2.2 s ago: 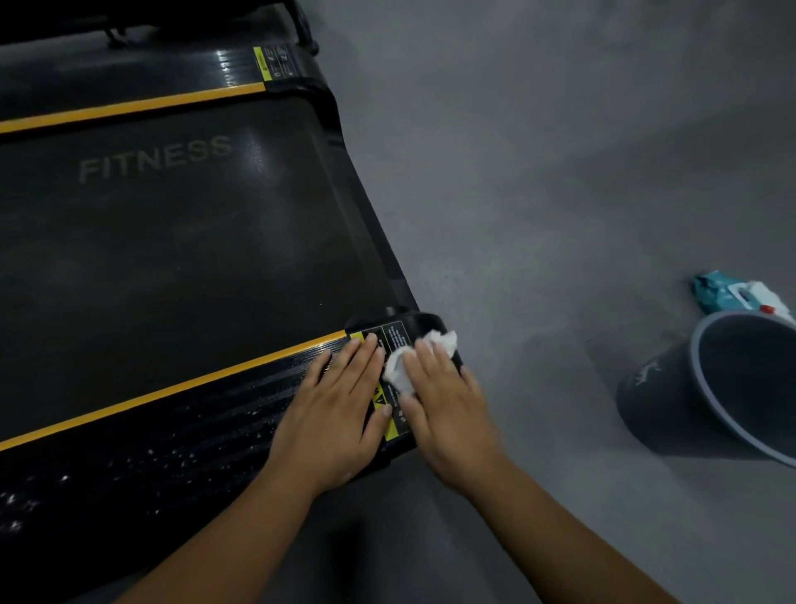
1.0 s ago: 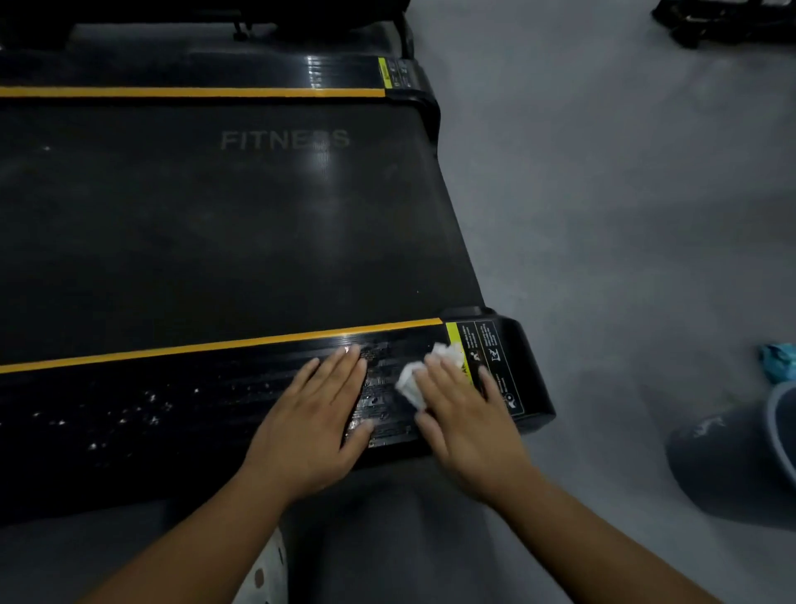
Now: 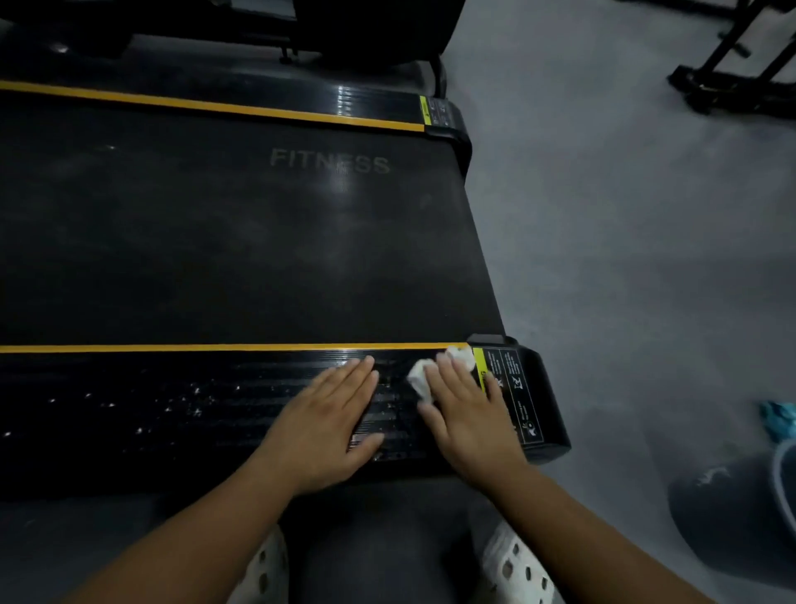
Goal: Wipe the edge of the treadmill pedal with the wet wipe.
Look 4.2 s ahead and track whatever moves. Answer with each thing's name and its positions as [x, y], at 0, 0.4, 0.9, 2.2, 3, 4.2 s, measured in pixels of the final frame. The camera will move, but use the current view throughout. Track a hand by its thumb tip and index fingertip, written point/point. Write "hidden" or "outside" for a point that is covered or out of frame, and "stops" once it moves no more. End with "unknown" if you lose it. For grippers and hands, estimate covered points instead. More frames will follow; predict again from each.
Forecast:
white wet wipe: [438, 371] [412, 350] [376, 415] [372, 437] [445, 425] [332, 431]
left hand: [381, 431]/[371, 369] [368, 428]/[356, 367] [336, 427]/[330, 372] [339, 427]/[332, 370] [340, 426]/[332, 367] [304, 421]/[300, 373]
right hand: [423, 398]/[427, 361] [395, 380]/[403, 339] [366, 475]/[361, 428] [374, 481]/[371, 435] [417, 444]/[458, 406] [334, 452]/[338, 406]

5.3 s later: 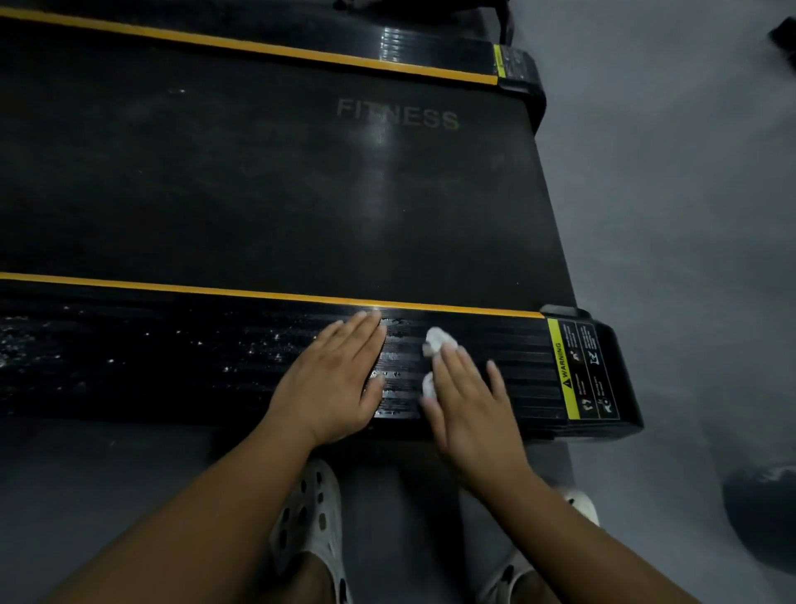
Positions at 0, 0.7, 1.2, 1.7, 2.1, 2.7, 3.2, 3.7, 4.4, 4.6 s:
white wet wipe: [435, 352] [424, 311] [377, 332] [402, 355] [381, 343] [389, 331] [376, 327] [358, 349] [353, 372] [306, 382]
left hand: [382, 375]/[377, 326] [381, 373]/[377, 324] [359, 378]/[352, 329] [346, 380]/[342, 329] [348, 378]/[342, 328] [347, 382]/[343, 328] [348, 381]/[344, 320] [300, 387]/[301, 330] [293, 385]/[300, 333] [292, 383]/[301, 332]
right hand: [428, 388]/[438, 359] [406, 352]/[422, 310] [369, 390]/[381, 344] [397, 406]/[410, 359] [369, 396]/[386, 351] [382, 369]/[394, 329] [396, 354]/[376, 314] [347, 382]/[368, 342] [343, 406]/[363, 364] [296, 423]/[318, 377]

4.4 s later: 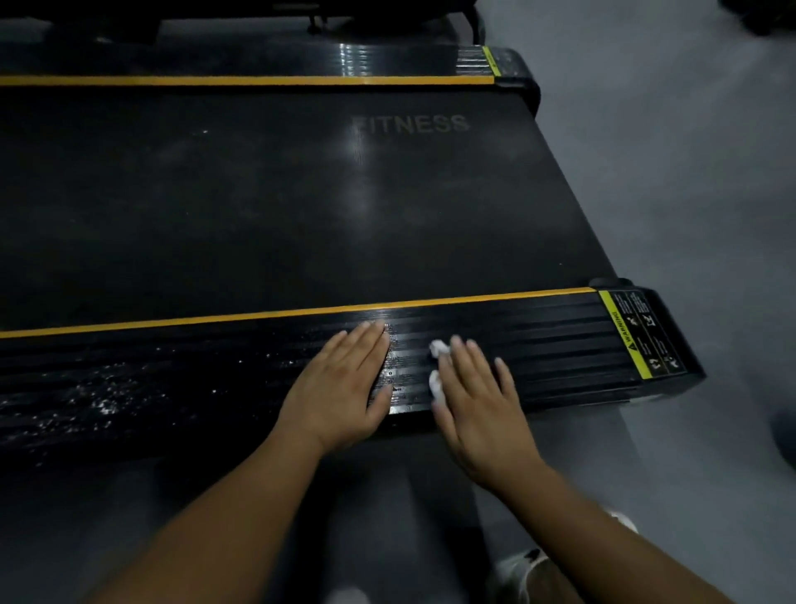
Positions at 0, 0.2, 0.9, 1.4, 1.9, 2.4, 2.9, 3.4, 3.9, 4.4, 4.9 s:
white wet wipe: [438, 366] [398, 382] [373, 376] [393, 326] [344, 363] [371, 377] [348, 359] [363, 327] [359, 334] [365, 319] [329, 343]
left hand: [387, 386]/[377, 339] [386, 385]/[378, 337] [347, 394]/[338, 345] [347, 396]/[338, 340] [333, 389]/[323, 338] [319, 391]/[314, 342] [314, 394]/[309, 340] [314, 394]/[309, 341] [313, 391]/[308, 339] [313, 393]/[307, 340] [285, 393]/[275, 339]
right hand: [439, 398]/[443, 358] [399, 421]/[404, 376] [375, 409]/[384, 366] [389, 351]/[399, 319] [336, 402]/[355, 355] [363, 407]/[381, 367] [366, 396]/[349, 343] [329, 386]/[351, 339] [360, 364]/[364, 356] [366, 333]/[374, 298] [309, 373]/[335, 322]

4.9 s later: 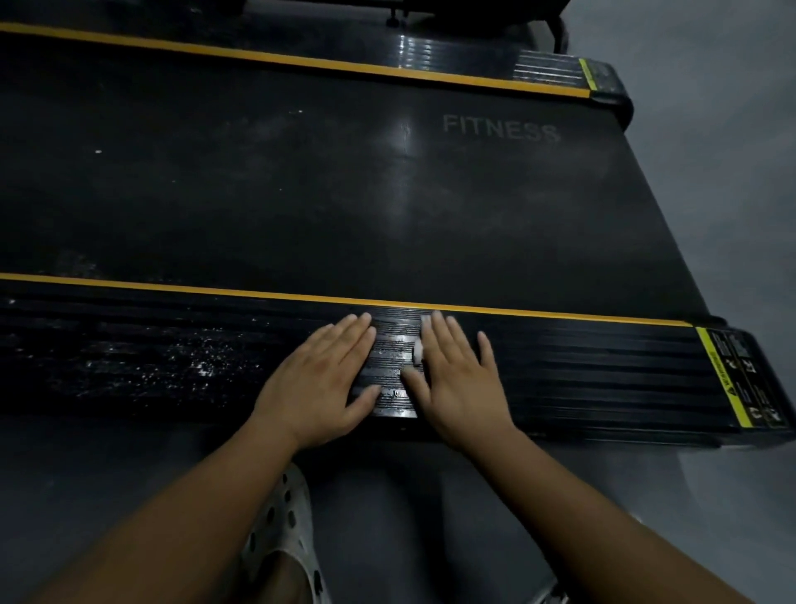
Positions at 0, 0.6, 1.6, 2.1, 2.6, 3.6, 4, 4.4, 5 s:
white wet wipe: [422, 341] [407, 352] [386, 393] [403, 343] [346, 332] [342, 333] [315, 333] [322, 328] [289, 315]
left hand: [376, 384]/[365, 328] [375, 386]/[366, 329] [348, 388]/[344, 331] [349, 388]/[344, 332] [335, 381]/[328, 316] [300, 375]/[300, 329] [298, 376]/[301, 326] [296, 373]/[299, 315] [266, 371]/[263, 319]
right hand: [404, 368]/[425, 320] [386, 424]/[397, 372] [380, 451]/[390, 398] [382, 382]/[407, 330] [334, 370]/[351, 320] [334, 360]/[345, 315] [310, 366]/[320, 317] [330, 370]/[320, 322] [275, 356]/[296, 308]

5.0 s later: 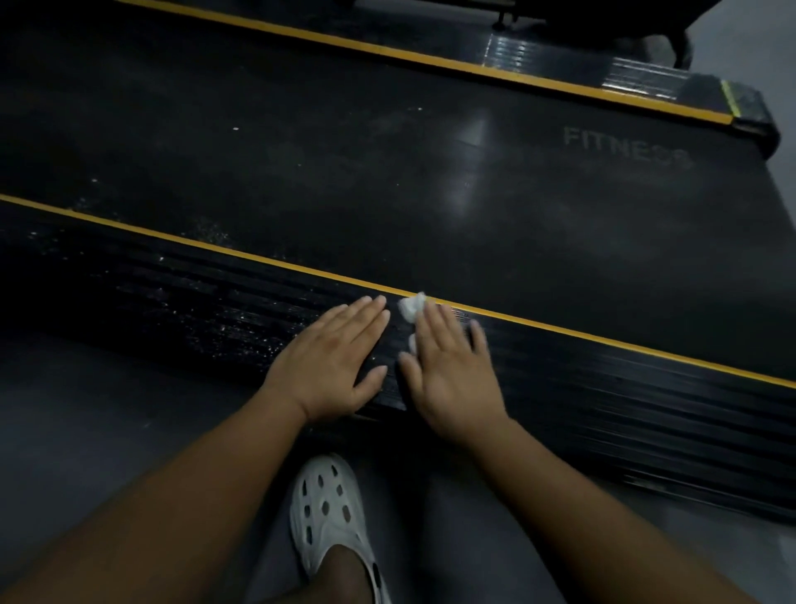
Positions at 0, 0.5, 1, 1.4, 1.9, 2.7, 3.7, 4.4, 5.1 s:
white wet wipe: [414, 314] [415, 358] [429, 337] [414, 342] [390, 358] [358, 303] [367, 322] [356, 330] [345, 360]
left hand: [382, 365]/[379, 313] [384, 366]/[383, 308] [381, 374]/[383, 313] [352, 377]/[370, 323] [352, 378]/[369, 324] [334, 373]/[343, 310] [326, 374]/[346, 298] [301, 349]/[317, 297] [282, 347]/[300, 303]
right hand: [402, 354]/[416, 307] [409, 406]/[425, 358] [403, 383]/[435, 346] [387, 403]/[413, 349] [387, 420]/[401, 374] [333, 359]/[361, 317] [349, 355]/[375, 321] [333, 370]/[361, 326] [320, 405]/[348, 360]

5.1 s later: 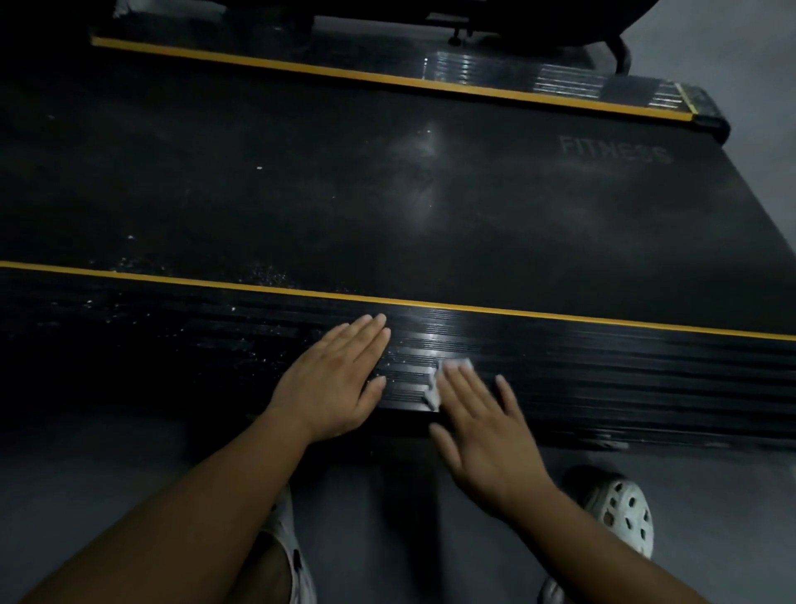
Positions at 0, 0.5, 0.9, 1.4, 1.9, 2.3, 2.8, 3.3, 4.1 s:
white wet wipe: [442, 379] [400, 332] [388, 331] [404, 320] [374, 329] [368, 380] [390, 356] [334, 344] [360, 342]
left hand: [381, 376]/[379, 331] [367, 373]/[365, 322] [365, 374]/[364, 323] [367, 374]/[359, 317] [353, 380]/[346, 318] [343, 372]/[342, 322] [326, 370]/[326, 316] stops
right hand: [433, 425]/[439, 378] [377, 371]/[393, 325] [373, 371]/[381, 324] [400, 344]/[407, 302] [360, 367]/[367, 322] [357, 431]/[361, 376] [379, 396]/[388, 344] [318, 386]/[335, 334] [352, 378]/[362, 329]

